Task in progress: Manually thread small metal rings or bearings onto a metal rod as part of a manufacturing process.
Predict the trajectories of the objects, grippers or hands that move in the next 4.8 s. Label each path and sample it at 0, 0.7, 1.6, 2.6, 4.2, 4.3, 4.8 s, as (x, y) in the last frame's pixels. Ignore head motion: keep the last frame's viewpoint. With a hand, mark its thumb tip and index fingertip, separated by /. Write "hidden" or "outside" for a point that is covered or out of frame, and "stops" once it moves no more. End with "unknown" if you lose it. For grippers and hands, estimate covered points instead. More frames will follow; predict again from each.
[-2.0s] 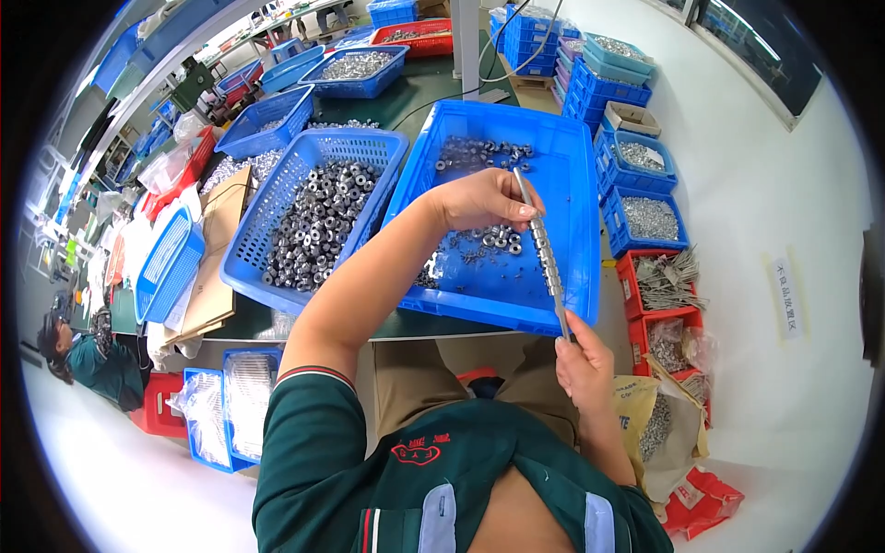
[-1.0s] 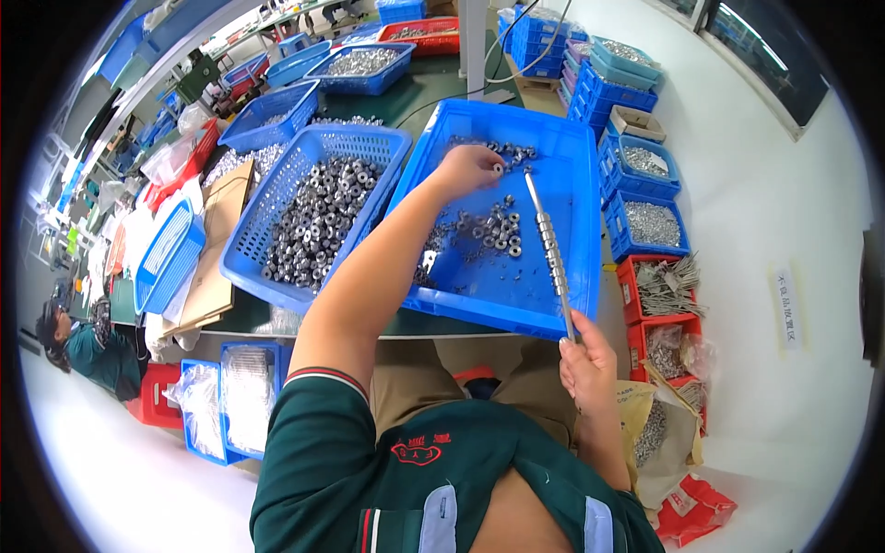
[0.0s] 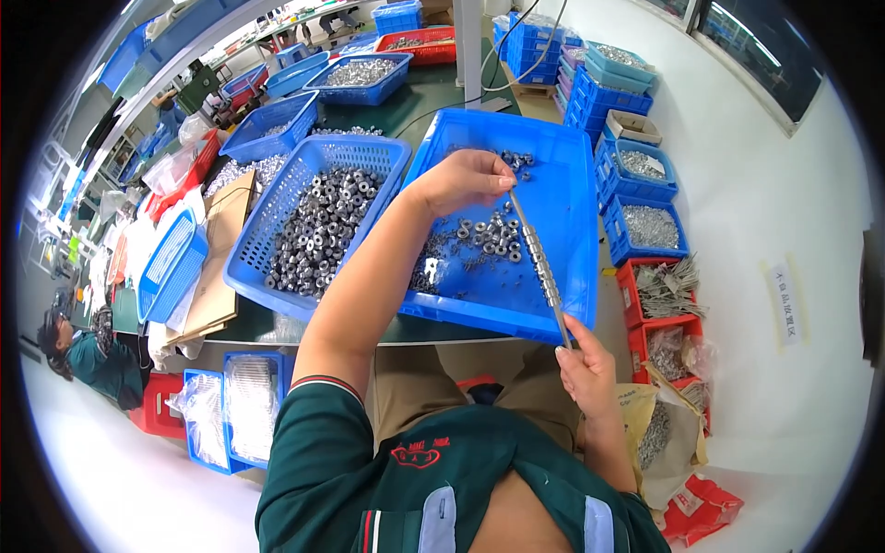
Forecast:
long metal rod: (546, 276) (543, 271) (539, 252) (538, 250) (538, 268) stops
stack of metal rings: (543, 270) (540, 267) (537, 247) (536, 243) (535, 255) stops
small metal ring: (528, 231) (527, 226) (526, 205) (524, 204) hidden hidden hidden
small metal ring: (509, 187) (513, 181) (519, 183) (520, 192) (519, 214) stops
left hand: (511, 180)/(513, 181) (508, 173)/(516, 178) (512, 166)/(518, 171) (518, 176)/(521, 179) (456, 205)/(457, 202) (461, 212)/(463, 208) (474, 188)/(473, 189)
right hand: (560, 354)/(563, 317) (554, 355)/(556, 314) (546, 339)/(550, 298) (547, 334)/(544, 293) (554, 341)/(551, 307) stops

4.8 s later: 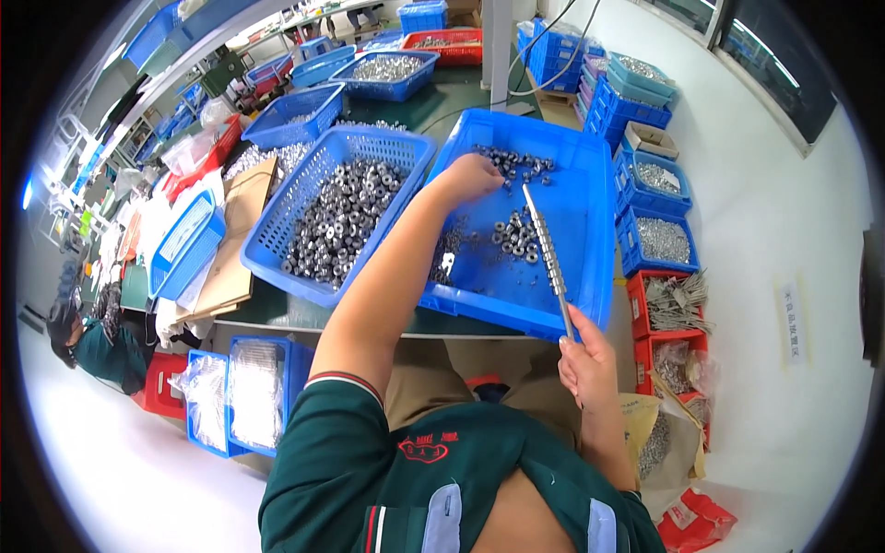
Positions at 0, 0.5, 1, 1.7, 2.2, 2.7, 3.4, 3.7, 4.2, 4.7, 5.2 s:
small metal ring: (501, 180) (516, 181) (534, 204) (532, 205) (531, 206) (525, 208) (520, 209) (520, 214) hidden hidden hidden
small metal ring: hidden hidden hidden hidden hidden (499, 167) (509, 183) (514, 200) (526, 199) stops
left hand: (494, 188)/(493, 189) (521, 170)/(522, 181) (534, 185)/(535, 200) (475, 238)/(477, 228) (489, 209)/(488, 200) (496, 157)/(505, 164) (511, 170)/(516, 180) (517, 177)/(521, 186) (510, 177)/(512, 183) (498, 228)/(504, 220) (490, 223)/(491, 218)

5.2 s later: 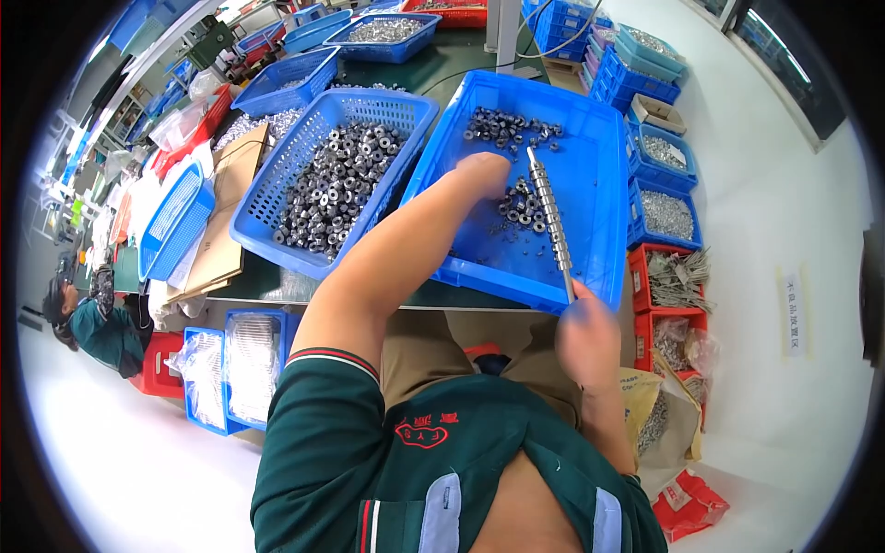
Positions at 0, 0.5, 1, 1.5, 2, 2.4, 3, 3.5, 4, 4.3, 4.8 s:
long metal rod: (559, 239) (558, 242) (557, 241) (558, 240) (559, 239) (559, 238) (541, 202) (377, 202) (359, 225) (464, 216) (596, 237)
stack of metal rings: (557, 232) (556, 234) (555, 233) (557, 233) (556, 232) (557, 232) (535, 187) hidden hidden hidden hidden
small metal ring: hidden hidden (512, 141) (533, 142) (534, 144) (538, 147) (501, 119) hidden hidden hidden hidden
left hand: (495, 191)/(496, 185) (491, 202)/(495, 193) (512, 148)/(511, 141) (531, 136)/(540, 132) (534, 136)/(542, 130) (537, 139)/(548, 134) (492, 120)/(512, 84) (385, 179)/(386, 170) (378, 180)/(381, 170) (336, 191)/(340, 178) (506, 156)/(517, 145)
right hand: (566, 322)/(571, 283) (566, 322)/(570, 284) (565, 322)/(569, 284) (563, 322)/(567, 284) (562, 322)/(567, 284) (561, 323)/(567, 285) (555, 284)/(553, 254) (360, 191)/(363, 203) (369, 233)/(370, 246) (508, 305)/(496, 324) (594, 314)/(583, 319)

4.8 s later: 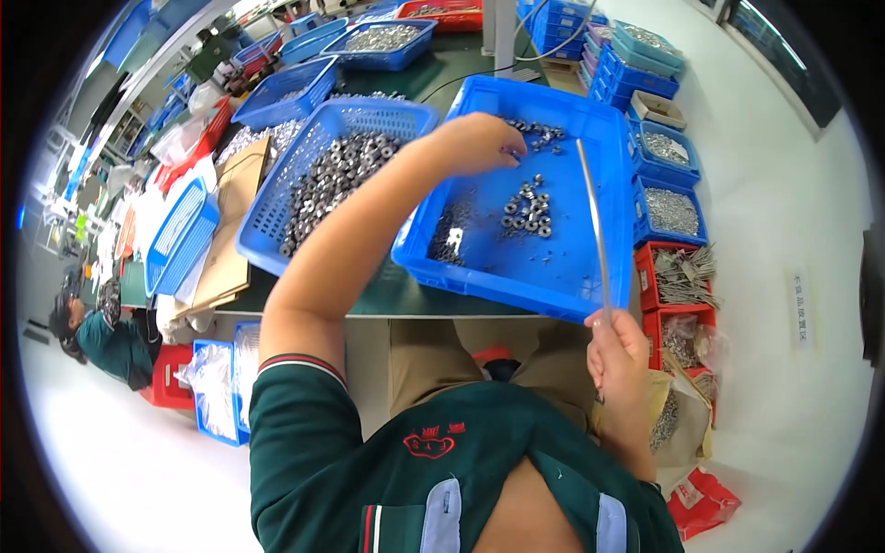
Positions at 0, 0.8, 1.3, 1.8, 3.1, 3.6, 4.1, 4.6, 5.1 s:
long metal rod: (600, 242) (603, 245) (581, 243) (594, 235) (581, 238) (580, 239) (580, 246) (583, 228) (583, 243)
small metal ring: hidden hidden (560, 148) (594, 236) (585, 278) (584, 274) (588, 284) (589, 262) (587, 274)
small metal ring: hidden hidden hidden hidden (551, 131) (556, 142) (550, 146) (582, 220) (586, 265)
left hand: (507, 162)/(517, 150) (520, 149)/(514, 151) (552, 137)/(559, 136) (591, 230)/(610, 205) (545, 128)/(547, 129) (548, 134)/(561, 135) (548, 133)/(556, 143) (579, 215)/(590, 210) (513, 176)/(517, 169)
right hand: (600, 319)/(590, 325) (596, 327)/(590, 330) (582, 334)/(575, 333) (589, 313)/(579, 304) (579, 323)/(578, 295) (579, 321)/(576, 292) (589, 330)/(585, 299) (588, 312)/(579, 281) (583, 321)/(579, 290)

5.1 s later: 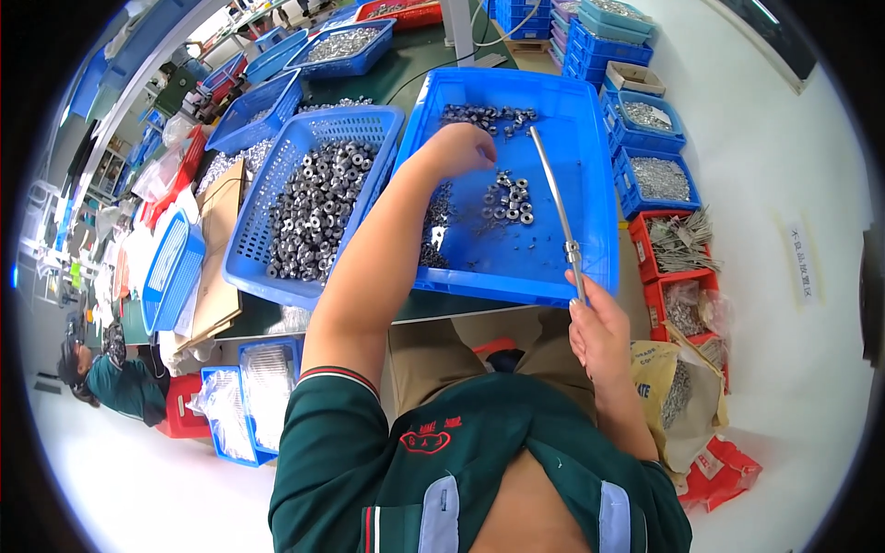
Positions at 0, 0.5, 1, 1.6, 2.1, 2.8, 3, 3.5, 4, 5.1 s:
small metal ring: hidden hidden hidden (514, 130) (559, 213) (571, 239) (569, 239) (562, 241) (558, 246) (566, 238)
small metal ring: hidden hidden hidden hidden hidden hidden hidden hidden (505, 133) (562, 228)
left hand: (488, 166)/(492, 158) (490, 190)/(493, 183) (485, 179)/(484, 176) (509, 119)/(509, 120) (559, 204)/(566, 205) (486, 197)/(491, 191) (486, 198)/(491, 192) (490, 156)/(489, 155) (507, 123)/(513, 131) (487, 219)/(485, 209)

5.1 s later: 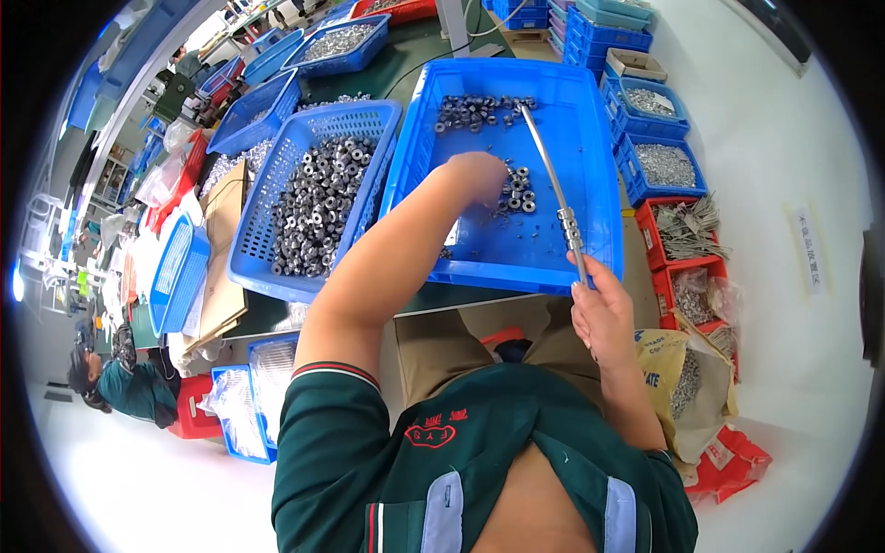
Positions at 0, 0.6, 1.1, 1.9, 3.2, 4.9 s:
small metal ring: hidden hidden hidden (501, 117) (576, 207) hidden
left hand: (490, 208)/(488, 198) (472, 196)/(469, 185) (487, 135)/(481, 144) (508, 108)/(508, 115) (500, 197)/(498, 188) (483, 191)/(484, 185)

